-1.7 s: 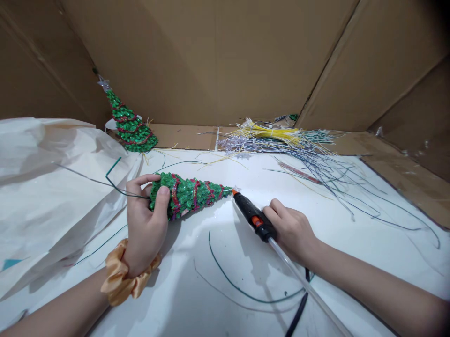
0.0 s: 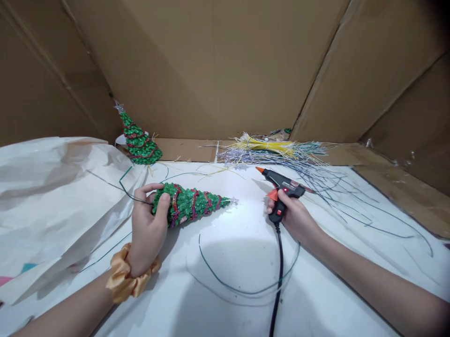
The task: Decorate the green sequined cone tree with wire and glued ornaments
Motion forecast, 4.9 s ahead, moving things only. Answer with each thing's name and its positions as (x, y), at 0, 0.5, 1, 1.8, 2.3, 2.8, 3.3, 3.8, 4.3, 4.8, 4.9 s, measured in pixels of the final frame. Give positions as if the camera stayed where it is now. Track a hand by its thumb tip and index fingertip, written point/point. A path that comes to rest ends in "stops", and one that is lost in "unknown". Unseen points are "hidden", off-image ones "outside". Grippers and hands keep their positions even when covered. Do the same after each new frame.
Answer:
black hot glue gun: (281, 188) (276, 186) (265, 184) (263, 191) stops
left hand: (170, 194)/(162, 186) (168, 192)/(162, 185) (168, 191)/(163, 184) (169, 190)/(164, 183) (156, 186)/(164, 183) (142, 186)/(162, 182) (149, 192)/(148, 184) (151, 185)/(154, 180) (152, 184)/(153, 184) (146, 184)/(148, 184) (145, 184)/(146, 185)
right hand: (277, 191)/(271, 197) (266, 211)/(268, 198) (269, 199)/(265, 194) (263, 209)/(257, 211) (244, 208)/(241, 209) (238, 205)/(235, 209) (233, 205)/(231, 208) (231, 204)/(227, 208) (226, 205)/(227, 205) (222, 208)/(228, 205) (222, 208)/(227, 206)

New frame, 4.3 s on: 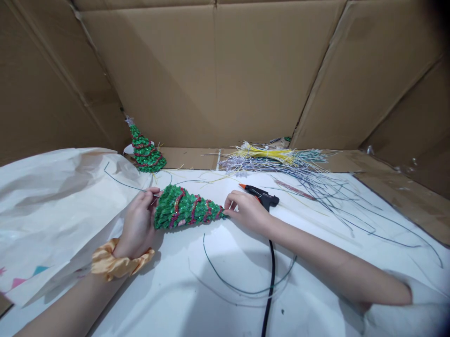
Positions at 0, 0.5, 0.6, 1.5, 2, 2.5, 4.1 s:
left hand: (156, 191)/(158, 191) (151, 191)/(153, 191) (150, 191)/(151, 192) (149, 190)/(150, 192) (147, 192)/(150, 192) (137, 188)/(143, 189) unknown
right hand: (227, 211)/(227, 212) (223, 214)/(228, 212) (222, 215)/(228, 213) (222, 224)/(218, 216) (220, 225)/(218, 218) (219, 212)/(216, 201) (279, 161)/(275, 162)

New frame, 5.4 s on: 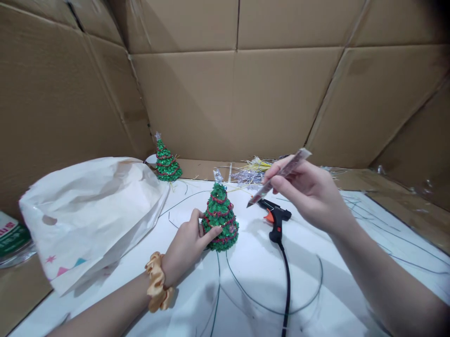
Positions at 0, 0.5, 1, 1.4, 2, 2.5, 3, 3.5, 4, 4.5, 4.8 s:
pinkish metal tweezers: (279, 177) (265, 206) (262, 222) (261, 190) (268, 199) (272, 203) (273, 199) (276, 207) (270, 189) (276, 206) (276, 209)
left hand: (220, 226)/(208, 223) (222, 230)/(207, 225) (224, 235)/(214, 218) (227, 237)/(215, 225) (228, 237)/(217, 205) (233, 235)/(216, 209) stops
right hand: (275, 177)/(269, 178) (248, 210)/(244, 203) (240, 218)/(230, 210) (244, 198)/(235, 196) (246, 205)/(240, 201) (250, 205)/(246, 200) (254, 201)/(253, 199) (253, 208)/(254, 205) (253, 193)/(251, 192) (253, 205)/(254, 203) (255, 208)/(256, 206)

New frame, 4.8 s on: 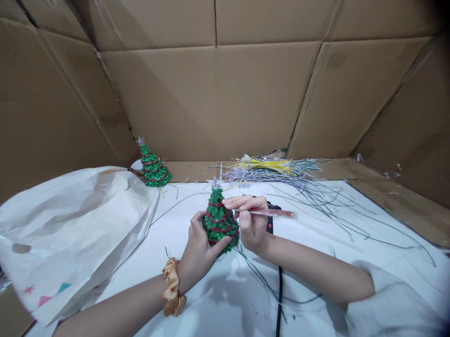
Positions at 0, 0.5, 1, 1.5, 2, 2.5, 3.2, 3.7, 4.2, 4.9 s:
pinkish metal tweezers: (263, 212) (252, 191) (263, 210) (263, 213) (264, 186) (263, 191) (263, 200) (263, 212) (253, 189) (249, 178)
right hand: (243, 213)/(244, 211) (241, 195)/(238, 195) (240, 210)/(241, 207) (241, 212)/(241, 209) (245, 194)/(243, 191) (243, 196)/(241, 196) (240, 204)/(237, 202) (235, 212)/(232, 208) (232, 198)/(227, 200) (240, 180)/(240, 185)

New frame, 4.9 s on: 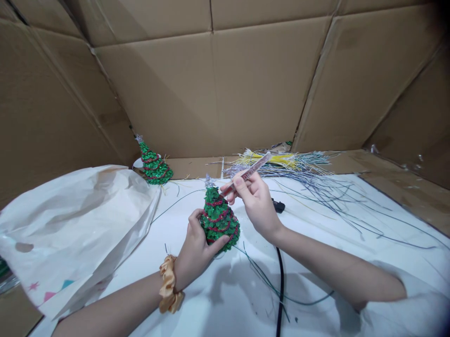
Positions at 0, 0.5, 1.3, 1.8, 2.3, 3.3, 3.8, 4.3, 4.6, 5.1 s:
pinkish metal tweezers: (246, 174) (241, 180) (258, 186) (260, 194) (258, 193) (256, 189) (250, 176) (250, 181) (247, 184) (240, 187)
right hand: (236, 177)/(237, 182) (233, 176)/(235, 183) (239, 193)/(235, 191) (237, 200)/(236, 194) (236, 200)/(234, 196) (233, 197)/(227, 196) (235, 180)/(237, 184) (239, 181)/(239, 186) (239, 181)/(238, 188) (234, 181)/(235, 189)

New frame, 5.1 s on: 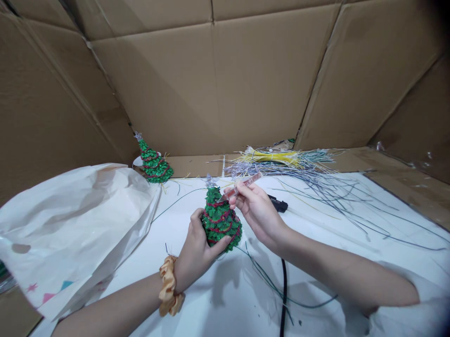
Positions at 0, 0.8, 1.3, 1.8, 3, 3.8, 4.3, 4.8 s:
green sequined cone tree: (219, 219) (222, 221) (223, 222) (225, 222) (227, 224) (223, 220) stops
pinkish metal tweezers: (243, 186) (241, 186) (243, 184) (245, 178) (244, 182) (245, 183) (252, 209) (262, 233)
right hand: (236, 181)/(237, 188) (233, 182)/(236, 189) (233, 179)/(238, 186) (235, 176)/(240, 181) (235, 184)/(240, 186) (229, 205)/(233, 205) (227, 204)/(230, 208) (228, 203)/(225, 209)

